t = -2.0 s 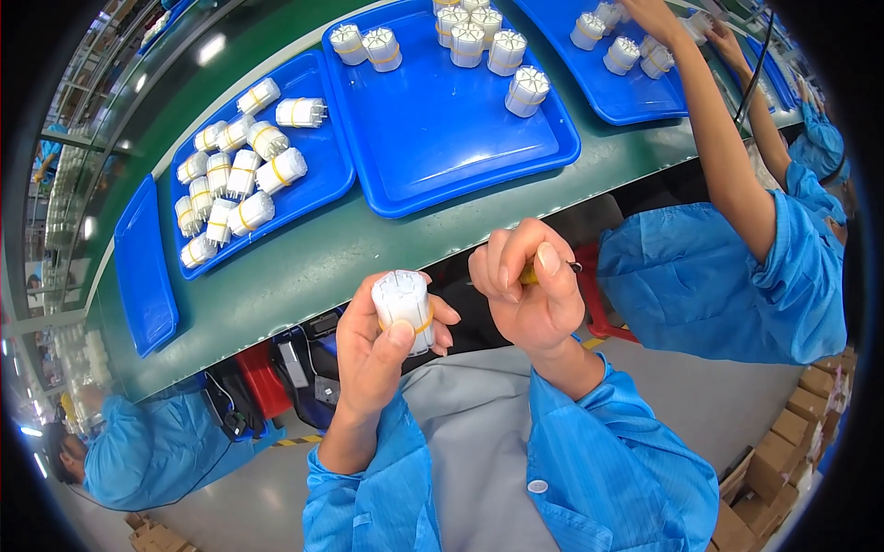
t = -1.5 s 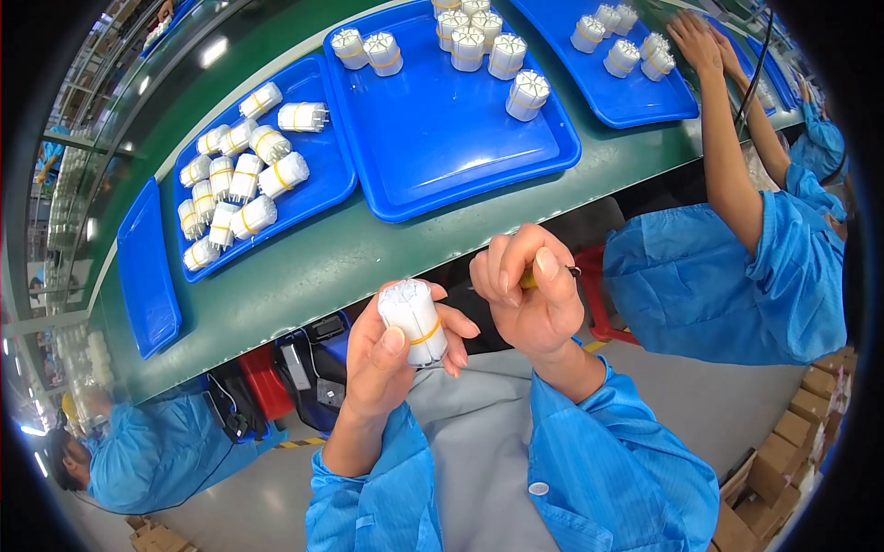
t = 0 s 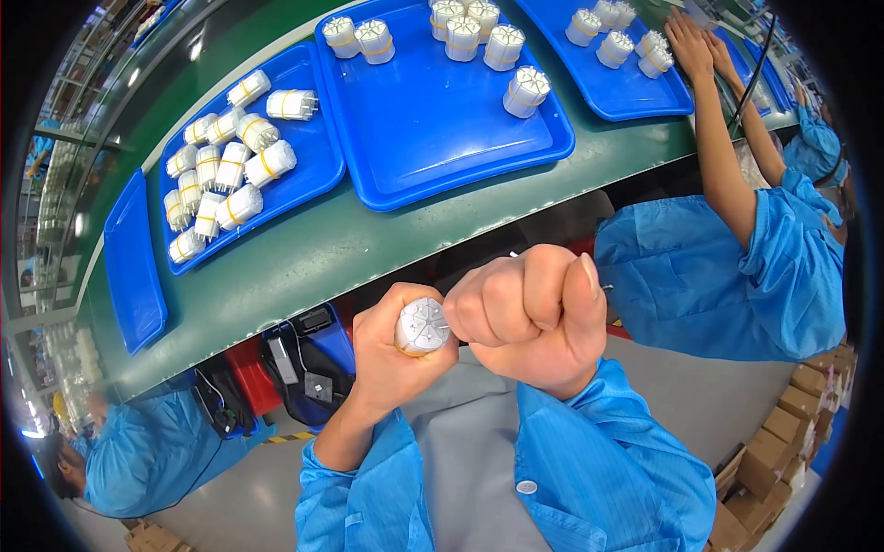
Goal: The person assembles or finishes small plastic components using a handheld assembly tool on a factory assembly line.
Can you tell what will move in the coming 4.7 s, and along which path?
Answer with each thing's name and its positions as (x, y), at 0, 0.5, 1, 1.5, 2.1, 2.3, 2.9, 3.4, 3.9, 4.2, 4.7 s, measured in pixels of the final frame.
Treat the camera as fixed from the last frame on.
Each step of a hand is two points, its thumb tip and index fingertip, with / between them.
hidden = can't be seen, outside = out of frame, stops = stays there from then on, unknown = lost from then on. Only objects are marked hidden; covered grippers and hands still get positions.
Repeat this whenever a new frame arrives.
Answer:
yellow-handled assembly tool: (522, 306) (511, 300) (508, 301) (603, 388) (728, 518) (701, 527) (691, 432) (621, 371) (472, 302) (456, 298) (525, 290)
rubber-banded bundle of white plastic parts: (423, 327) (424, 329) (423, 329) (355, 256) (306, 89) (306, 100) (308, 138) stops
rubber-banded bundle of white plastic parts: (525, 91) (525, 91) (525, 91) (525, 91) (525, 91) (525, 91) (512, 129) (334, 263) (390, 305) (407, 325) (385, 335)
left hand: (456, 334)/(440, 305) (455, 332)/(440, 306) (451, 331)/(435, 307) (379, 266)/(351, 230) (323, 99)/(290, 70) (396, 91)/(383, 42) (473, 116)/(474, 97) (333, 239)/(330, 221) (354, 294)/(349, 262) (416, 315)/(392, 258) (405, 325)/(408, 268)
right hand: (591, 264)/(547, 326) (561, 253)/(530, 317) (556, 254)/(525, 315) (668, 432)/(625, 441) unknown

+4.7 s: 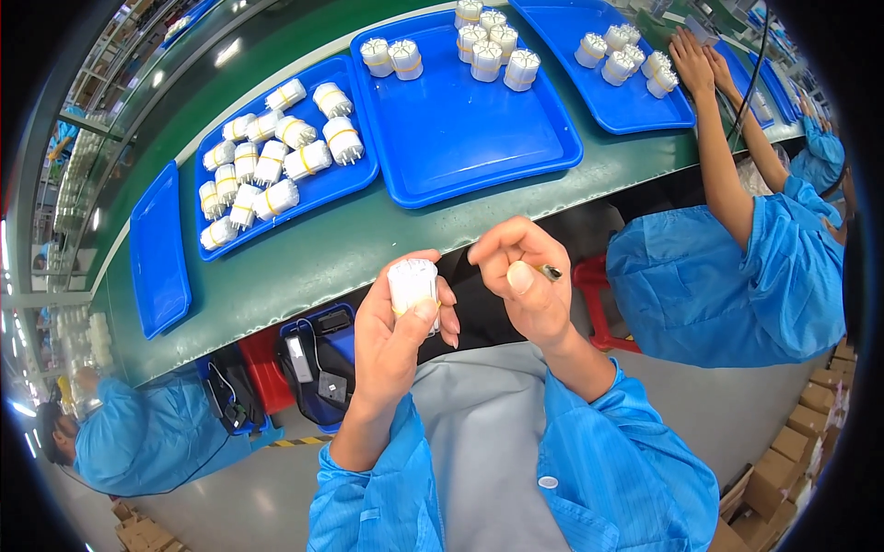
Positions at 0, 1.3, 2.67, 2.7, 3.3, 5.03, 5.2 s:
yellow-handled assembly tool: (536, 269) (522, 279) (525, 284) (526, 278) (533, 307) (547, 289) (546, 288)
rubber-banded bundle of white plastic parts: (414, 294) (448, 307) (444, 315) (444, 314) (441, 321) (437, 332) (445, 339)
left hand: (428, 301)/(432, 255) (477, 312)/(462, 279) (475, 324)/(468, 284) (473, 323)/(467, 283) (456, 333)/(462, 283) (423, 356)/(442, 288) (453, 367)/(438, 306)
right hand: (512, 269)/(482, 259) (572, 236)/(545, 297) (562, 234)/(543, 299) (558, 231)/(540, 296) (598, 271)/(557, 328) (620, 241)/(582, 299) (619, 241)/(581, 299)

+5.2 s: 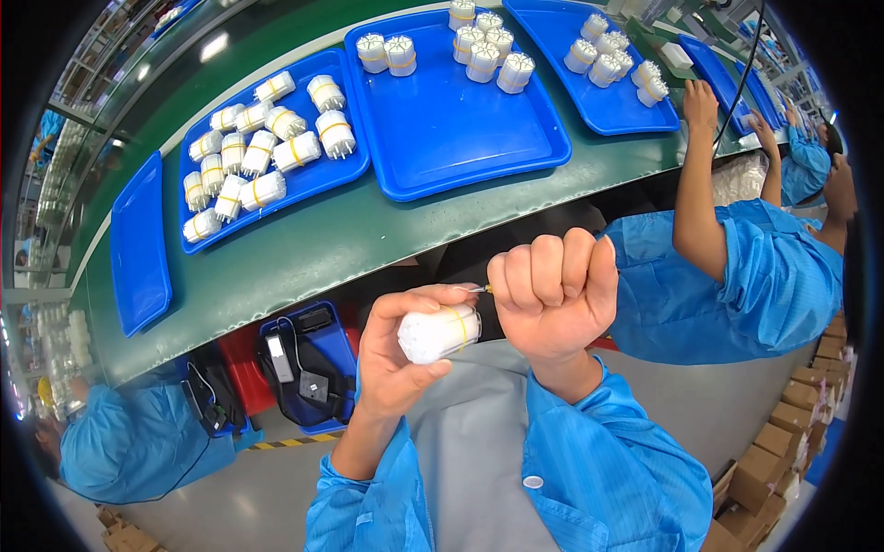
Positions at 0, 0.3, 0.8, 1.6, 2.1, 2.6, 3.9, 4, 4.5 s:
yellow-handled assembly tool: (541, 283) (542, 281) (545, 279) (541, 291) (538, 300) (518, 311) (533, 181) (533, 174) (506, 187)
rubber-banded bundle of white plastic parts: (439, 334) (439, 337) (437, 330) (425, 315) (429, 331) (429, 334) (315, 157) (292, 92) (303, 79)
left hand: (448, 362)/(433, 301) (462, 340)/(438, 330) (433, 314)/(434, 316) (441, 332)/(423, 285) (464, 341)/(445, 296) (454, 336)/(443, 307) (341, 168)/(313, 137) (309, 96)/(287, 68) (390, 74)/(403, 24)

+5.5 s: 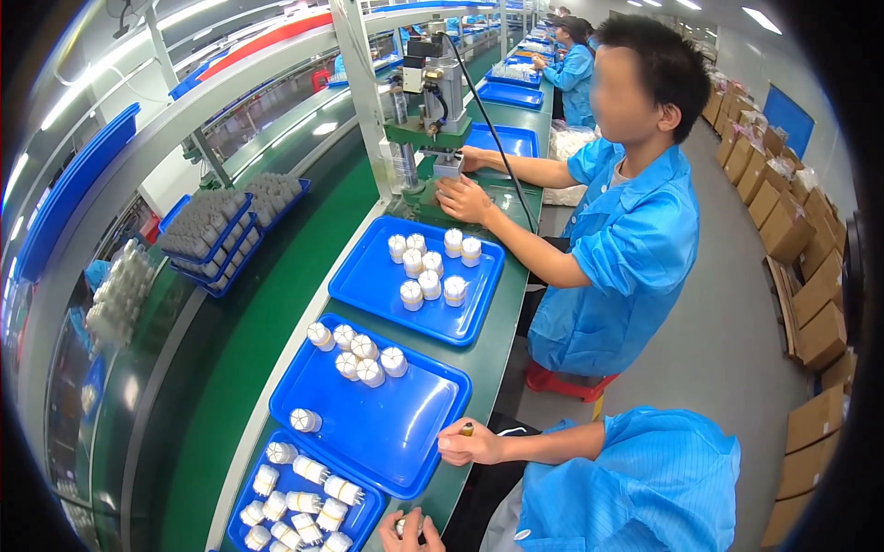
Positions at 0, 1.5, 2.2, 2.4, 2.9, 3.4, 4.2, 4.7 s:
yellow-handled assembly tool: (466, 431) (454, 433) (459, 451) (461, 468) (495, 386) (492, 364) stops
rubber-banded bundle of white plastic parts: (407, 527) (400, 527) (410, 520) (436, 509) (469, 474) (477, 465) (497, 465) (470, 449)
left hand: (427, 519)/(418, 512) (407, 516)/(391, 514) (403, 534)/(389, 527) (429, 525)/(415, 517) (482, 478)/(461, 450) (488, 483)/(470, 442) (491, 447)/(485, 444) (470, 456)/(453, 429)
right hand: (441, 441)/(464, 450) (429, 442)/(454, 449) (443, 479)/(423, 467) (451, 503)/(414, 484) (491, 353)/(488, 392) (490, 333)/(491, 370) (487, 339)/(492, 370) (485, 339)/(492, 370)

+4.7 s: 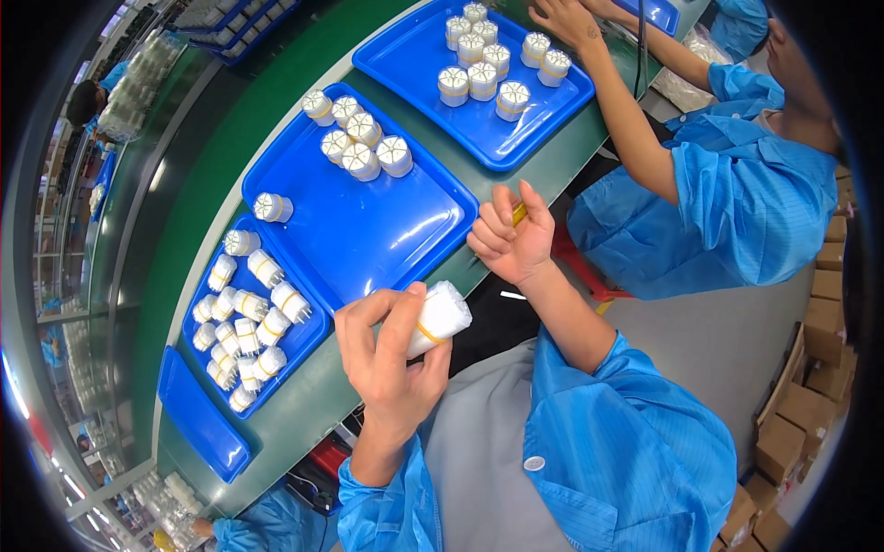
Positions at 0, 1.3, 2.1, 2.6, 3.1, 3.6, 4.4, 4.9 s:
yellow-handled assembly tool: (518, 214) hidden (521, 330) (481, 313) (527, 279) (493, 337) (454, 344) (446, 346)
rubber-banded bundle of white plastic parts: (435, 319) (404, 324) (425, 345) (419, 340) (393, 348) (406, 360) stops
left hand: (434, 325)/(420, 288) (378, 329)/(410, 284) (445, 342)/(415, 305) (438, 337)/(413, 303) (413, 358)/(400, 311) (446, 359)/(412, 330) (439, 347)/(410, 332) (445, 351)/(414, 337)

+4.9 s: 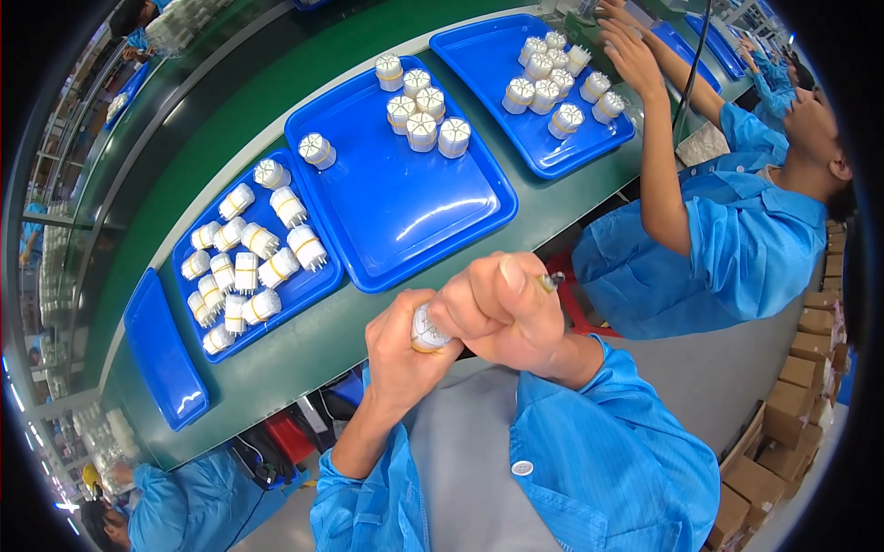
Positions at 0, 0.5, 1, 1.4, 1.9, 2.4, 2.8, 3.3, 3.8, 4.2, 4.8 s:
yellow-handled assembly tool: (508, 298) (511, 301) (508, 293) (501, 288) (484, 286) (541, 275) (683, 321) (759, 321) (762, 322) (782, 309) hidden
rubber-banded bundle of white plastic parts: (430, 328) (433, 335) (428, 332) (428, 327) (428, 316) (255, 208) hidden hidden hidden hidden hidden
left hand: (463, 327)/(440, 304) (464, 329)/(442, 308) (454, 325)/(433, 305) (453, 320)/(433, 302) (450, 318)/(429, 291) (269, 203)/(236, 196) (342, 247)/(333, 226) (362, 313)/(362, 306) (364, 301)/(366, 295) (365, 302)/(365, 296) (375, 302)/(376, 299)
right hand: (524, 260)/(513, 321) (530, 264)/(517, 323) (538, 246)/(521, 311) (520, 240)/(510, 303) (501, 239)/(498, 293) (554, 241)/(542, 284) (685, 290)/(671, 277) (761, 313)/(772, 295) (760, 314)/(767, 295) (777, 302)/(782, 280) (767, 315)/(769, 303)

